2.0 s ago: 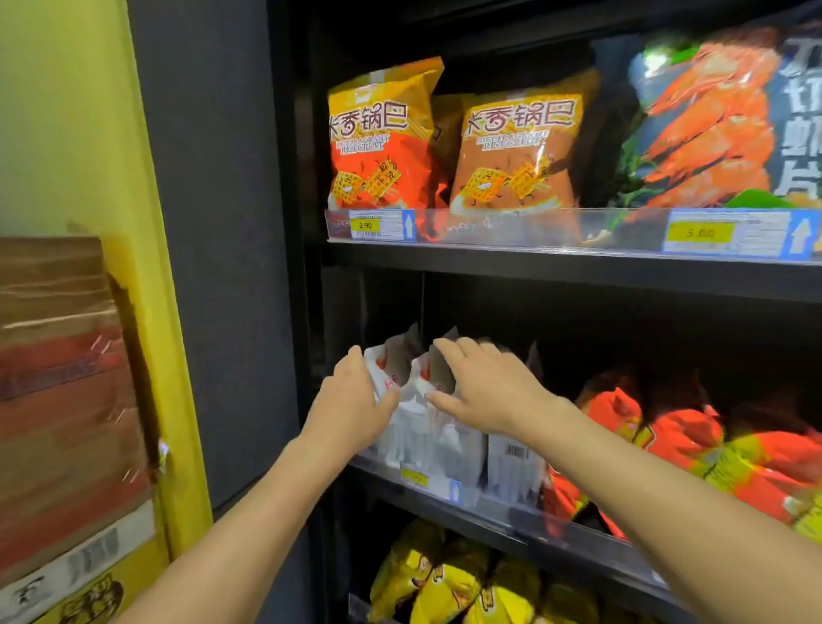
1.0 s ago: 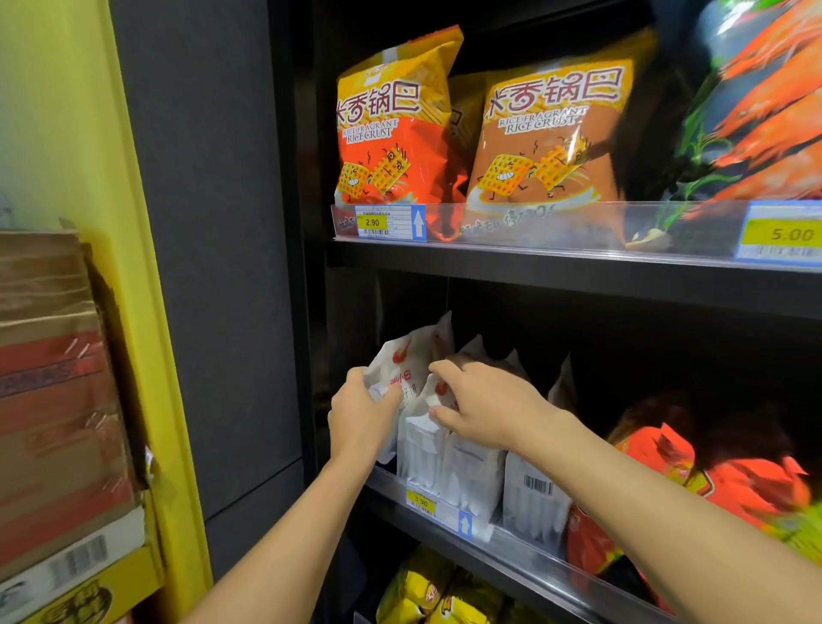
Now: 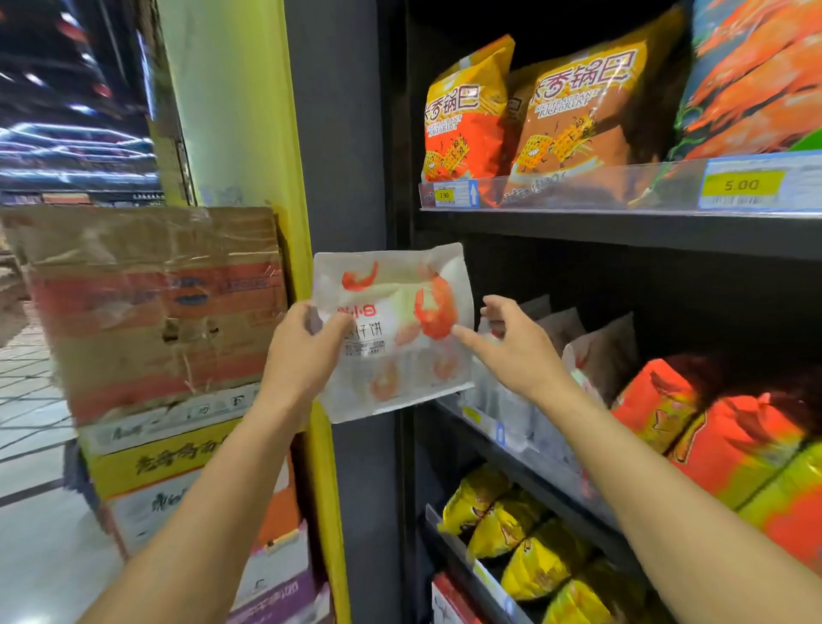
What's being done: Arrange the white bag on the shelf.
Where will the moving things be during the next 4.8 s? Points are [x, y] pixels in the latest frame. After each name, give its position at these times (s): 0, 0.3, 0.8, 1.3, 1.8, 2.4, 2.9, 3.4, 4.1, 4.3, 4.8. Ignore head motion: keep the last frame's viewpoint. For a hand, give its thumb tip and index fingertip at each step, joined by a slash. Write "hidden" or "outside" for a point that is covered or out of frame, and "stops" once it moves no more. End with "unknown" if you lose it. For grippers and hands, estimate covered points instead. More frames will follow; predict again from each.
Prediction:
white shrimp cracker bag: [393, 331] [370, 337] [398, 354] [349, 357] [328, 332] [359, 353] [354, 331] [312, 338] [341, 348] [350, 354] [356, 339]
left hand: [350, 311]/[338, 325] [305, 330]/[313, 330] [189, 304]/[249, 326] [303, 357]/[309, 342] [272, 344]/[291, 340] [290, 313]/[311, 327] [347, 330]/[340, 300] [343, 368]/[299, 317] [274, 329]/[302, 322] [277, 323]/[302, 326] [296, 373]/[297, 328]
right hand: [452, 325]/[484, 291] [418, 342]/[431, 325] [457, 383]/[426, 378] [401, 366]/[392, 364] [442, 312]/[409, 326] [413, 323]/[406, 328] [366, 351]/[399, 327] [383, 340]/[350, 342] [403, 340]/[394, 337] [411, 332]/[403, 334] [408, 364]/[413, 342]

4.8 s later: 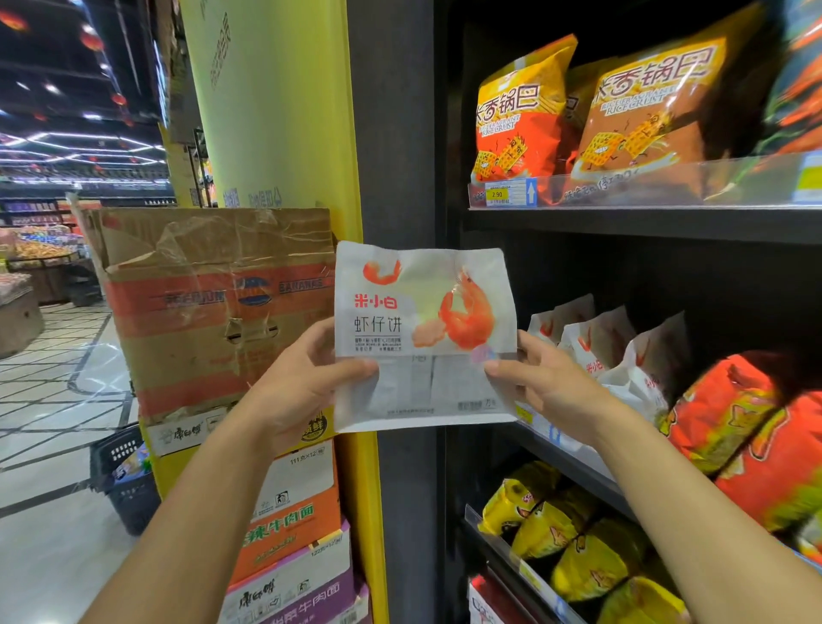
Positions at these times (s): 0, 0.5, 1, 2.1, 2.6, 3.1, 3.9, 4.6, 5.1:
white shrimp cracker bag: [425, 337] [426, 318] [456, 316] [505, 324] [516, 334] stops
white shrimp cracker bag: [556, 322] [556, 322] [547, 357] [525, 357] [532, 358] [537, 343] [546, 341] [515, 337] [455, 361]
white shrimp cracker bag: [596, 345] [596, 345] [596, 345] [596, 345] [596, 345] [545, 347] [570, 382] [572, 390] [586, 369]
left hand: [372, 371]/[367, 327] [419, 346]/[384, 302] [457, 340]/[416, 302] [502, 344]/[473, 310] [519, 356]/[486, 332] [534, 349]/[512, 324] [550, 361]/[520, 332] [491, 343]/[460, 311] [389, 365]/[382, 345]
right hand: [482, 362]/[478, 340] [516, 335]/[523, 301] [526, 345]/[521, 299] [542, 344]/[543, 325] [550, 345]/[550, 328] [553, 346]/[551, 316] [573, 356]/[577, 342] [566, 342]/[572, 309] [508, 349]/[500, 335]

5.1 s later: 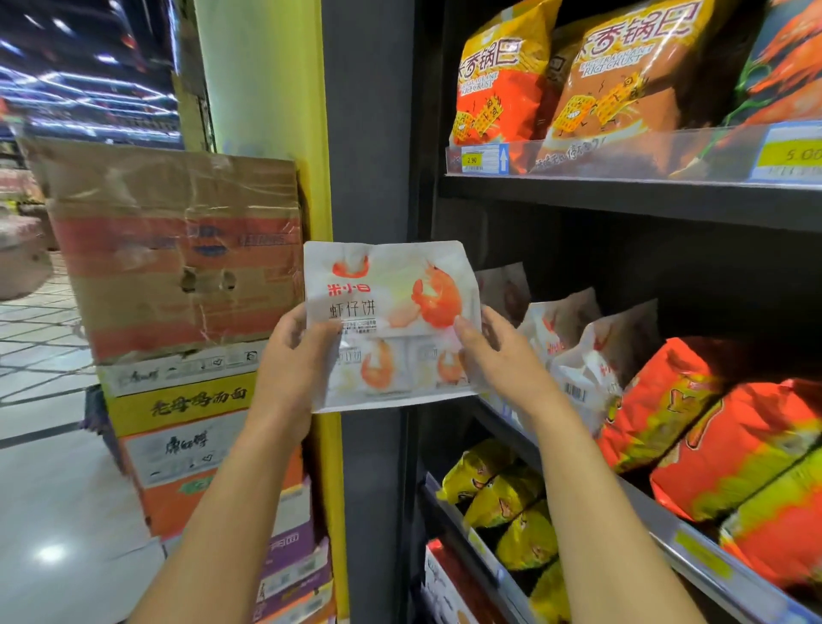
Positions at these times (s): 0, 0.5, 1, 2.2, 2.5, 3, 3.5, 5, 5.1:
white shrimp cracker bag: [393, 324] [335, 391] [313, 428] [268, 511] [281, 494] [249, 460] [233, 455] [293, 424] [308, 403]
left hand: [334, 325]/[332, 305] [211, 357]/[259, 366] [179, 390]/[226, 402] [199, 479]/[239, 483] [207, 479]/[230, 470] [275, 523]/[271, 431] [211, 526]/[238, 456] [240, 464]/[254, 425] [267, 442]/[272, 409]
right hand: [452, 318]/[453, 305] [389, 418]/[388, 410] [369, 460]/[369, 447] [368, 488]/[351, 484] [365, 502]/[366, 489] [278, 498]/[314, 456] [307, 499]/[313, 466] [365, 442]/[381, 419] [384, 422]/[401, 401]

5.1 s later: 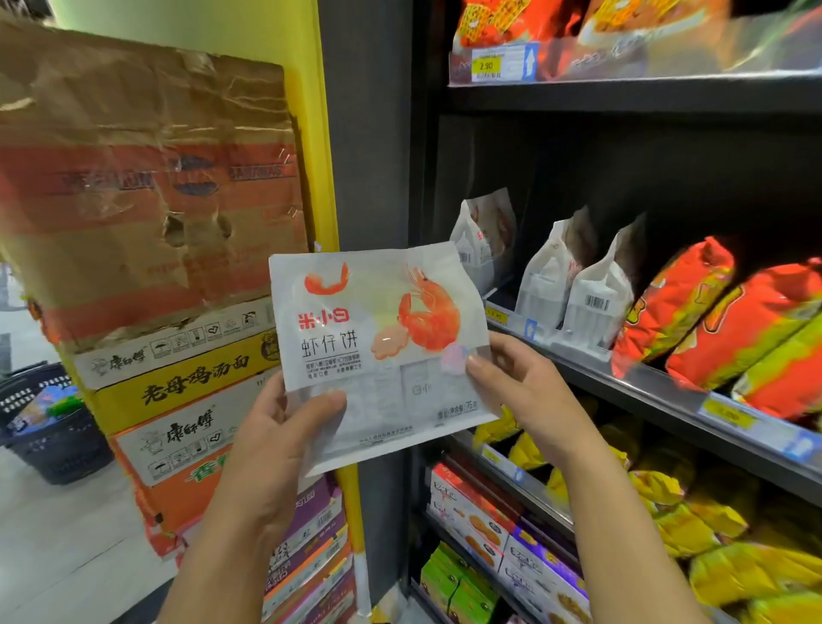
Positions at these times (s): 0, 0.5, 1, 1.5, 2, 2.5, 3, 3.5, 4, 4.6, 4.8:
white shrimp cracker bag: [383, 350] [437, 256] [480, 220] [505, 234] [504, 247] stops
white shrimp cracker bag: [555, 275] [555, 275] [555, 282] [552, 277] [552, 277] [557, 257] [559, 261] [577, 245] [535, 236] [428, 305] [433, 346]
left hand: [341, 400]/[331, 366] [425, 293]/[397, 265] [483, 253]/[441, 224] [510, 258]/[472, 231] [509, 276]/[472, 254] [564, 276]/[528, 242] [574, 295]/[527, 249] [571, 267]/[547, 232] [522, 250]/[493, 211] [378, 304]/[367, 280] [355, 321]/[370, 315]
right hand: [466, 356]/[463, 335] [538, 243]/[540, 205] [555, 254]/[550, 219] [556, 254]/[552, 221] [558, 258]/[555, 218] [580, 258]/[581, 217] [595, 278]/[596, 250] [605, 273]/[605, 247] [602, 243]/[591, 228] [496, 305]/[492, 298] [505, 364]/[477, 358]

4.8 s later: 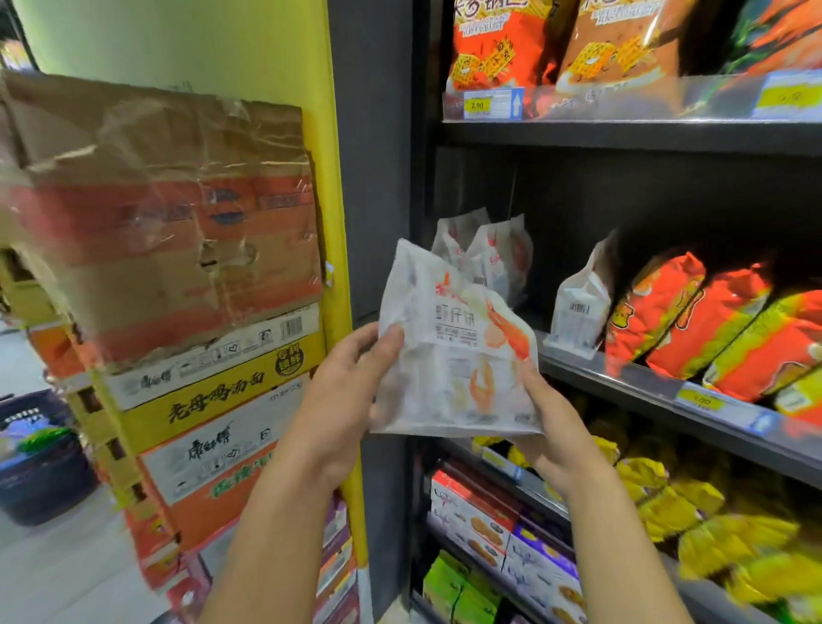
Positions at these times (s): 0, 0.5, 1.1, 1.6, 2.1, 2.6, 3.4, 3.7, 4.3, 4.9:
white shrimp cracker bag: [456, 350] [455, 387] [431, 411] [443, 448] [418, 400] [388, 402] [409, 391] [414, 405] [438, 386] [469, 312]
left hand: [398, 329]/[399, 325] [404, 353]/[386, 349] [360, 433]/[373, 420] [350, 411]/[366, 407] [419, 419]/[387, 357] [423, 434]/[364, 367] [337, 401]/[368, 379] [348, 392]/[359, 381] [377, 419]/[367, 374] [431, 367]/[399, 319]
right hand: [517, 363]/[488, 360] [515, 396]/[491, 391] [608, 392]/[535, 389] [519, 403]/[494, 409] [449, 423]/[469, 386] [463, 412]/[436, 393] [497, 396]/[474, 387] [494, 387]/[475, 380] [512, 394]/[500, 362] [536, 316]/[535, 288]

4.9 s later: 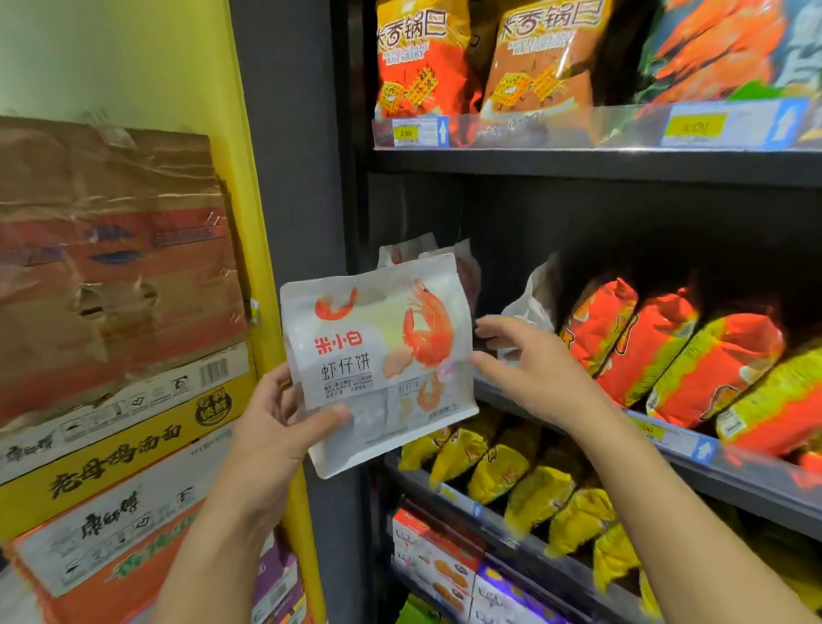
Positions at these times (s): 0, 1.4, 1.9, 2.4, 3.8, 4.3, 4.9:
white shrimp cracker bag: [379, 360] [488, 283] [500, 284] [490, 286] stops
white shrimp cracker bag: [530, 306] [530, 335] [533, 328] [538, 316] [429, 385] [429, 444] [448, 459]
left hand: [348, 420]/[318, 363] [481, 313]/[444, 284] [498, 310]/[462, 284] [553, 340]/[506, 299] [351, 377]/[354, 348] [394, 451]/[364, 412] [367, 483]/[378, 450]
right hand: [467, 354]/[467, 322] [550, 333]/[543, 295] [564, 322]/[544, 272] [595, 331]/[593, 318] [510, 386]/[478, 388] [501, 438]/[475, 429] [584, 441]/[518, 439]

